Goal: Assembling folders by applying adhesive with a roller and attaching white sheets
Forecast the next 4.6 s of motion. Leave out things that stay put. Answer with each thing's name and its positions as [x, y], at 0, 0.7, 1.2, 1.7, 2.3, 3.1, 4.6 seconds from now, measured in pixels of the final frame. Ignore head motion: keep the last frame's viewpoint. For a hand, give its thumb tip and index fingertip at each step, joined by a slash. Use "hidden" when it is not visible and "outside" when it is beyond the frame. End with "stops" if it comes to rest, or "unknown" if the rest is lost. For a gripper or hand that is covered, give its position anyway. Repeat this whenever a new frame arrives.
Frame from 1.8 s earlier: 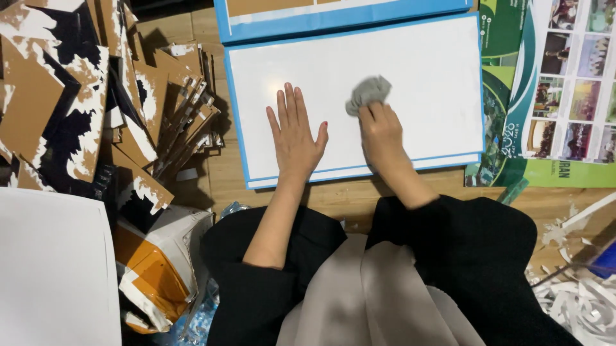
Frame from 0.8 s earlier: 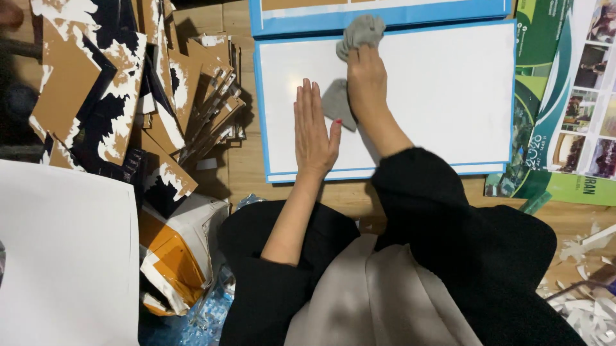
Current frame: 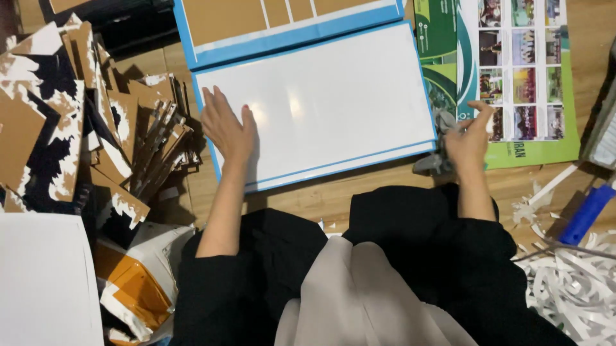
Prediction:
grey cloth: [442, 142] [400, 40] [445, 12] [434, 155] [438, 130] [332, 218] [332, 218]
blue-edged cardboard folder cover: [289, 19] outside outside [321, 103] [318, 112] [313, 110] [313, 110]
blue-handled glue roller: [595, 204] [595, 204] [595, 204] [595, 204] [595, 204] outside [593, 117]
white sheet with photo-printed back: [512, 58] [512, 58] [512, 58] [512, 58] [512, 58] [512, 58] [508, 74]
left hand: [244, 107]/[211, 86] [197, 34]/[197, 51] [184, 19]/[186, 18] [216, 166]/[192, 152] [282, 183]/[219, 151] [329, 178]/[320, 148] [467, 129]/[447, 128]
right hand: [453, 131]/[466, 111] [403, 1]/[408, 14] outside [441, 122]/[447, 118] [426, 137]/[435, 134] [606, 164]/outside [560, 135]/[572, 129]

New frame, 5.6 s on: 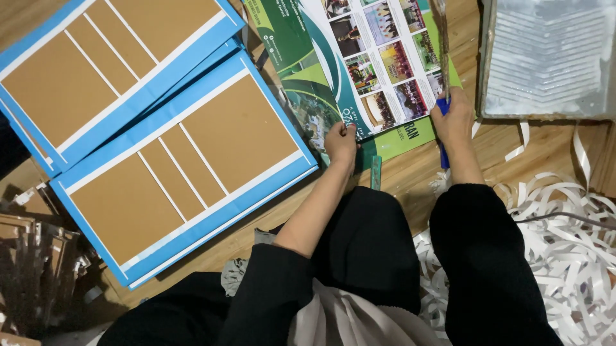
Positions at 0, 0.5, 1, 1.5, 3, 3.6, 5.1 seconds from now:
blue-handled glue roller: [444, 82] [394, 82] [309, 27] [322, 52] outside [332, 43] [376, 162]
white sheet with photo-printed back: [373, 56] [352, 53] stops
left hand: [352, 130]/[353, 131] [353, 153]/[349, 132] [348, 163]/[348, 142] [344, 155]/[345, 142] [347, 156]/[346, 148] [344, 150]/[344, 147] [295, 99]/[306, 82]
right hand: [438, 106]/[444, 99] [405, 128]/[409, 91] [335, 60]/[321, 29] [347, 83]/[338, 56] [386, 24]/outside [350, 86]/[345, 57] [404, 202]/[387, 172]

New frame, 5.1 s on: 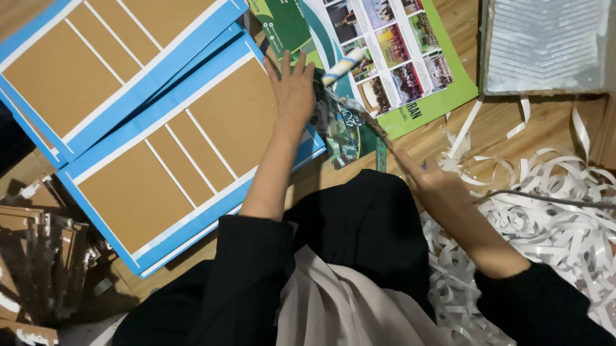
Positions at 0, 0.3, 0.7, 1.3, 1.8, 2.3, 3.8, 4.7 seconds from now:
blue-handled glue roller: [387, 142] [400, 174] [406, 154] [376, 77] [432, 166] [446, 147] outside [436, 144]
left hand: [301, 86]/[311, 69] [300, 85]/[315, 61] [322, 100]/[329, 91] [324, 103]/[328, 97] [322, 104]/[330, 95] stops
right hand: [414, 181]/[397, 152] [442, 231]/[422, 191] [421, 215]/[424, 179] [387, 123]/[385, 95] [442, 220]/[444, 185] [459, 195]/[459, 161] [398, 18]/outside [461, 197]/[453, 170]

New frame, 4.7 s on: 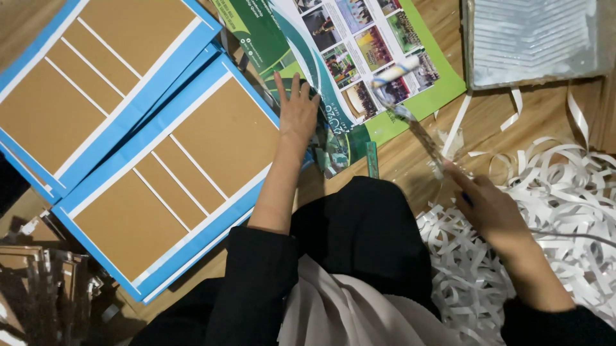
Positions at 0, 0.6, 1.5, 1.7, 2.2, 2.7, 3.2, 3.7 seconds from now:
blue-handled glue roller: [426, 144] [404, 140] [406, 183] [393, 174] [296, 85] [263, 20] [385, 179] [496, 167]
left hand: [308, 113]/[318, 99] [310, 108]/[317, 102] [308, 110]/[318, 104] [301, 106]/[312, 97] [259, 91]/[245, 68] [259, 91]/[235, 66] [262, 83]/[241, 60] [322, 95]/[316, 85]
right hand: [456, 197]/[446, 169] [434, 191]/[423, 159] [445, 242]/[432, 203] [433, 227]/[415, 192] [338, 118]/[319, 88] [298, 54]/[283, 20] [447, 218]/[414, 184] [448, 182]/[491, 145]

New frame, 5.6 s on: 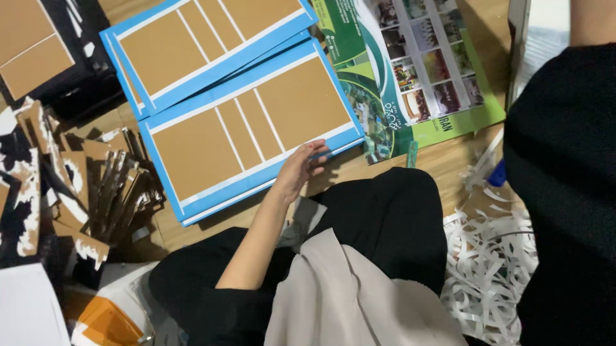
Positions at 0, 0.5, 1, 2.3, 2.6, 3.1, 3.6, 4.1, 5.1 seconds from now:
white sheet with photo-printed back: hidden hidden [285, 109] [260, 130] [260, 127] [270, 129] [271, 130] [270, 131] [265, 134]
left hand: [312, 147]/[321, 140] [185, 87]/[173, 81] [145, 157]/[143, 166] [163, 156]/[164, 168] [163, 157]/[163, 167] [165, 159]/[164, 169] [166, 158]/[164, 168] [164, 159]/[164, 169] [167, 162]/[155, 161]

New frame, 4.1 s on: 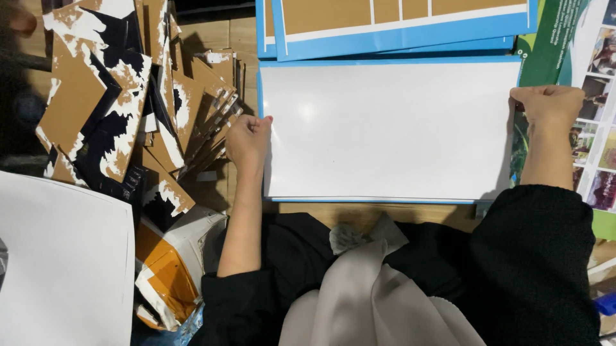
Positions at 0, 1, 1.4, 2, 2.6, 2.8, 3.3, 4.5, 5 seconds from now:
left hand: [269, 118]/[265, 129] [269, 121]/[257, 115] [276, 174]/[260, 163] [269, 187]/[264, 190] [267, 183]/[263, 191] [269, 184]/[264, 192] [267, 183]/[264, 192] [276, 173]/[263, 165] [269, 133]/[261, 131]
right hand: [516, 93]/[524, 100] [512, 98]/[523, 102] [519, 107]/[527, 101] [504, 183]/[511, 189] [497, 180]/[502, 186] [498, 179]/[505, 190] [498, 179]/[506, 192] [501, 182]/[505, 190] [512, 131]/[512, 144]

